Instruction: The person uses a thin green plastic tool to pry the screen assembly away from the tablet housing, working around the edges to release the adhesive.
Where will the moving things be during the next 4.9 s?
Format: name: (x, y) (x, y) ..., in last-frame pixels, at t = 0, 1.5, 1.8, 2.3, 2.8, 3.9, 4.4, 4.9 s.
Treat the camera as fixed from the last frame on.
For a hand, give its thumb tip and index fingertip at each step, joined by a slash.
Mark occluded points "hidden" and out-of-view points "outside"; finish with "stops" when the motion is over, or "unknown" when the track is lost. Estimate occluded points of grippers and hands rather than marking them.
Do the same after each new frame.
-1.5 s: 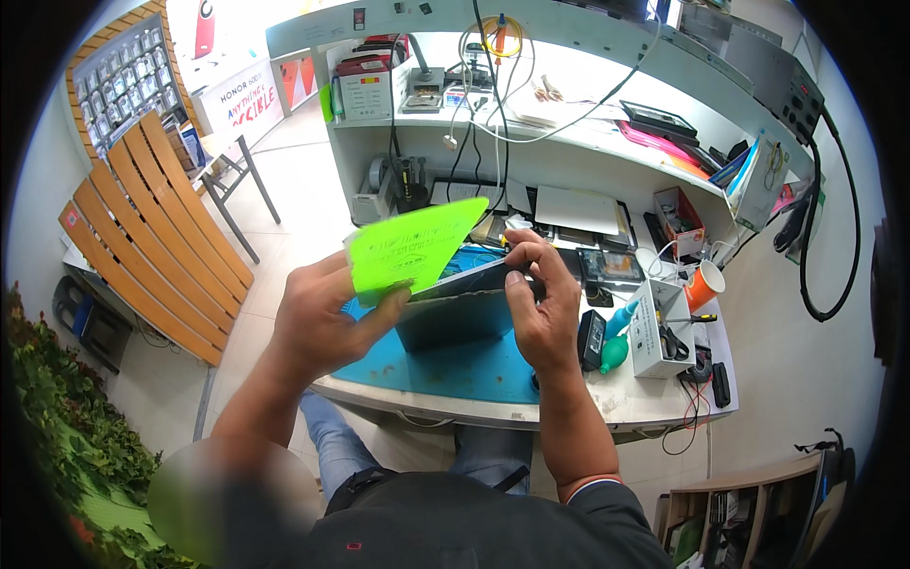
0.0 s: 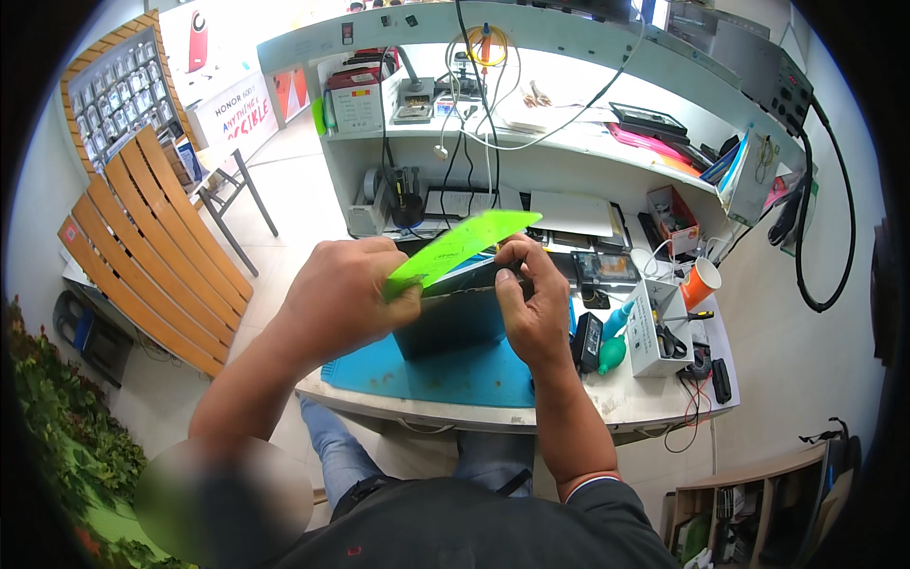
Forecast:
thin green plastic card: (458, 249) (474, 226) (447, 196) (474, 235) (483, 237) (440, 203) (420, 186) (421, 221)
left hand: (407, 292)/(406, 276) (423, 281)/(419, 267) (415, 268)/(410, 258) (418, 285)/(414, 269) (420, 276)/(407, 260) (410, 276)/(402, 258) (394, 266)/(396, 251) (392, 280)/(391, 262)
right hand: (504, 277)/(502, 261) (502, 274)/(501, 257) (503, 273)/(502, 255) (503, 272)/(501, 257) (502, 267)/(498, 245) (499, 259)/(497, 243) stops

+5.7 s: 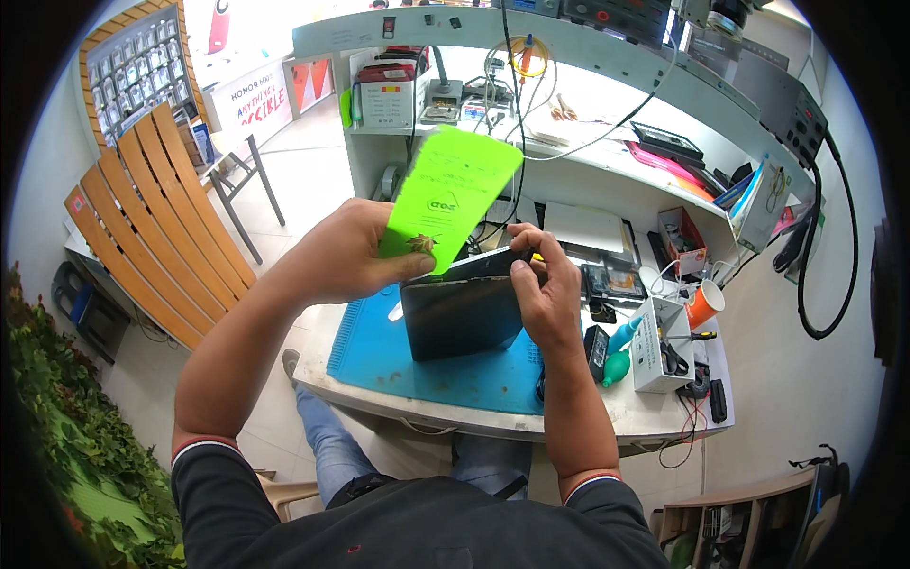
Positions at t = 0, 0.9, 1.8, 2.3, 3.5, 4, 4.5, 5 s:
thin green plastic card: (448, 198) (346, 210) (327, 354) (322, 349) (318, 351) (379, 326) (393, 328) (393, 328)
dark gray tablet: (462, 309) (465, 314) (481, 366) (488, 362) (478, 353) (477, 345) (482, 329) (489, 320)
left hand: (430, 269)/(425, 253) (378, 269)/(373, 267) (379, 386)/(379, 375) (376, 380)/(374, 367) (370, 374)/(371, 361) (372, 358)/(350, 332) (428, 391)/(419, 346) (441, 371)/(457, 352)
right hand: (519, 266)/(518, 248) (525, 297)/(526, 271) (536, 391)/(546, 362) (550, 373)/(538, 347) (541, 369)/(535, 340) (541, 363)/(535, 330) (545, 350)/(537, 313) (545, 346)/(537, 313)

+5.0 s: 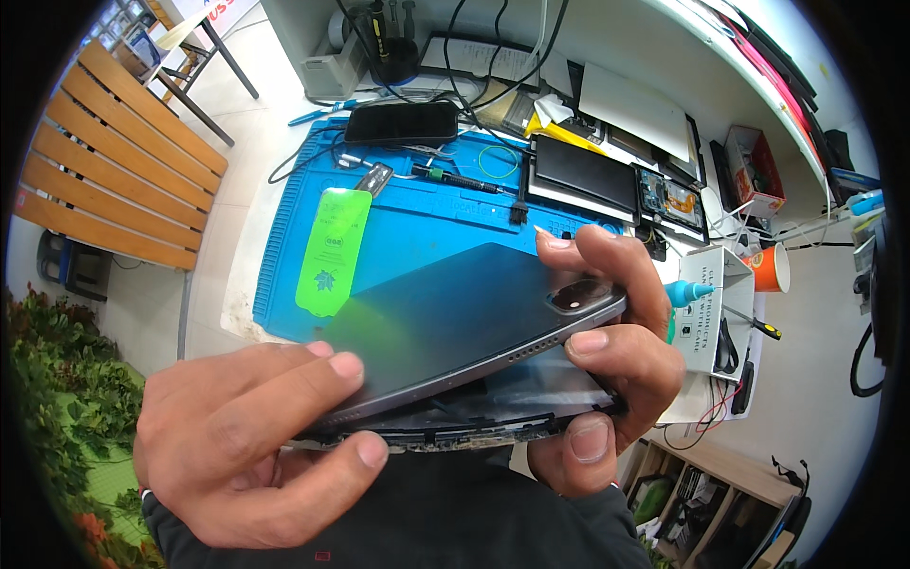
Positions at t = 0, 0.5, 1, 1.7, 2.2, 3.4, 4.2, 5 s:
dark gray tablet: (458, 344) (461, 341) (419, 345) (395, 363) (360, 380) (383, 256) (393, 269) (388, 269)
left hand: (356, 434)/(370, 442) (343, 422)/(339, 416) (316, 400)/(291, 409) (273, 402)/(237, 406) (247, 403)/(208, 401) (270, 210)/(280, 211) (286, 207)/(298, 212) (280, 207)/(296, 209)
right hand: (576, 436)/(579, 339) (546, 453)/(557, 340) (631, 428)/(599, 301) (513, 262)/(475, 243) (500, 263)/(454, 250) (533, 267)/(503, 261) (518, 299)/(520, 247) (472, 358)/(470, 342)

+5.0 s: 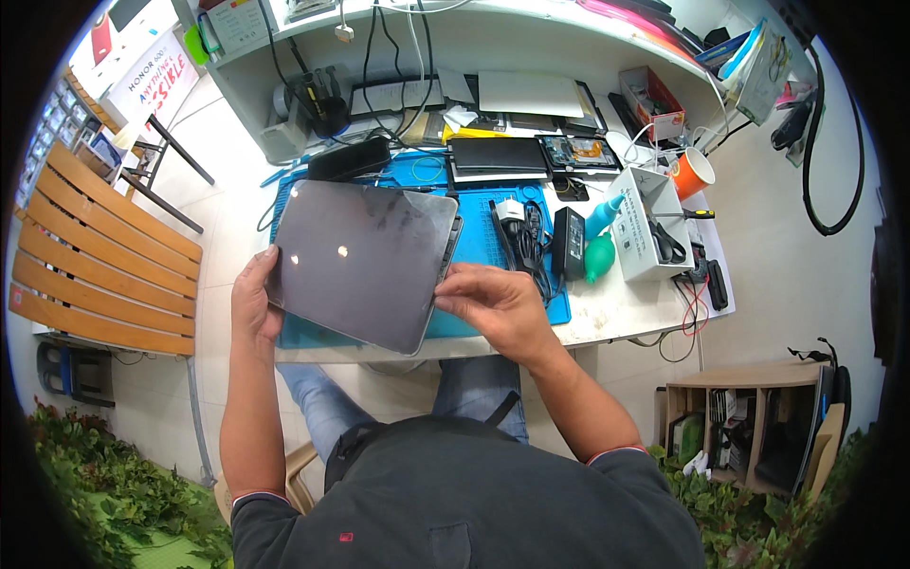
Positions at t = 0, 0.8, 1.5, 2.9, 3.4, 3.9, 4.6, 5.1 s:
dark gray tablet: (364, 265) (359, 261) (348, 254) (354, 276) (364, 296) (364, 310) (372, 305) (381, 300)
left hand: (271, 245)/(282, 247) (257, 244)/(266, 244) (230, 215)/(240, 217) (257, 247)/(265, 250) (271, 258)/(278, 264) (272, 263)/(282, 268) (263, 255)/(274, 264) (271, 248)/(277, 276)
right hand: (442, 306)/(437, 294) (441, 312)/(431, 279) (427, 326)/(413, 317) (448, 335)/(465, 281) (431, 360)/(435, 343) (416, 374)/(428, 351) (441, 358)/(463, 329) (484, 327)/(482, 313)

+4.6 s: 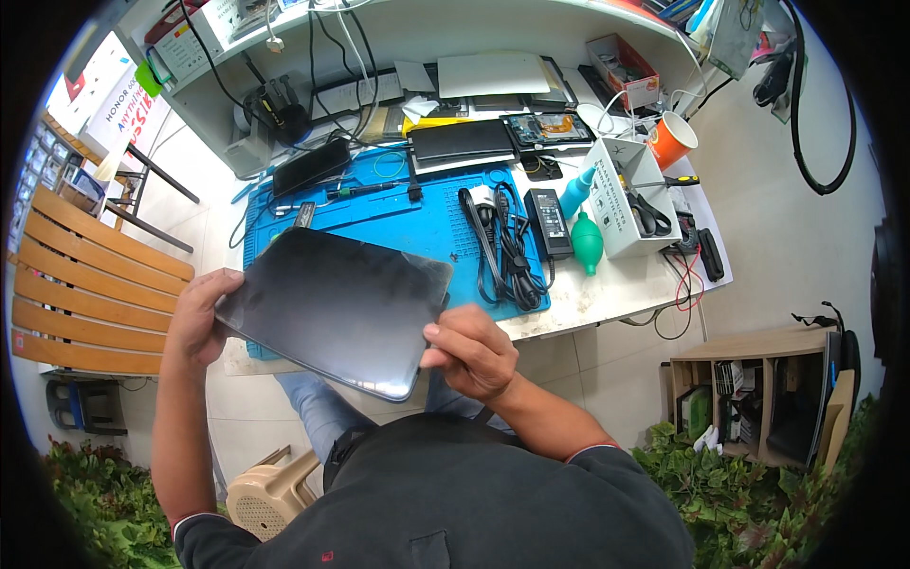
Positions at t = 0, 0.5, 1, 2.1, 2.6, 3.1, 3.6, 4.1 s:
dark gray tablet: (338, 310) (346, 304) (346, 286) (351, 290) (344, 292) (344, 300) (343, 309) (341, 323)
left hand: (233, 272)/(245, 279) (239, 264)/(248, 290) (247, 234)/(256, 264) (245, 230)/(262, 274) (227, 246)/(270, 265) (226, 258)/(267, 265) (226, 271)/(265, 268) (226, 289)/(264, 280)
right hand: (410, 358)/(427, 327) (451, 323)/(449, 309) (449, 298)/(455, 282) (446, 305)/(440, 288) (447, 315)/(437, 304) (445, 326)/(436, 316) (441, 354)/(447, 327) (438, 388)/(443, 341)

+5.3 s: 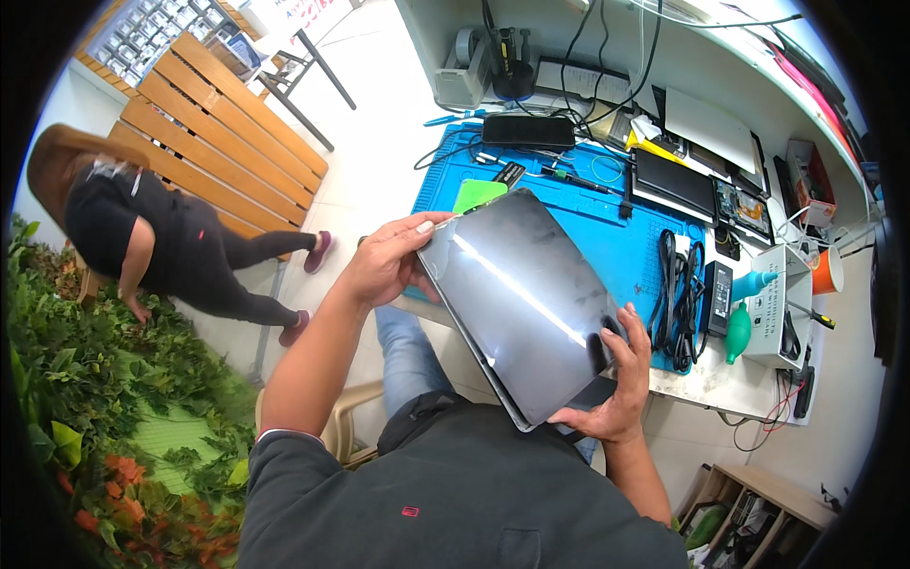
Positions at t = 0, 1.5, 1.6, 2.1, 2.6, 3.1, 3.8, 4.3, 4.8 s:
dark gray tablet: (522, 303) (525, 298) (526, 298) (536, 284) (544, 287) (550, 292) (552, 288) stops
left hand: (422, 222)/(454, 220) (446, 228)/(470, 222) (446, 227)/(471, 221) (463, 219)/(486, 207) (469, 219)/(492, 210) (476, 215)/(500, 211) (480, 191)/(477, 172) (482, 215)/(479, 171) (462, 231)/(491, 176)
right hand: (543, 416)/(606, 333) (541, 400)/(593, 352) (541, 400)/(593, 353) (540, 387)/(591, 345) (570, 279)/(610, 245) (577, 209)/(584, 224) (580, 210)/(587, 224) stops

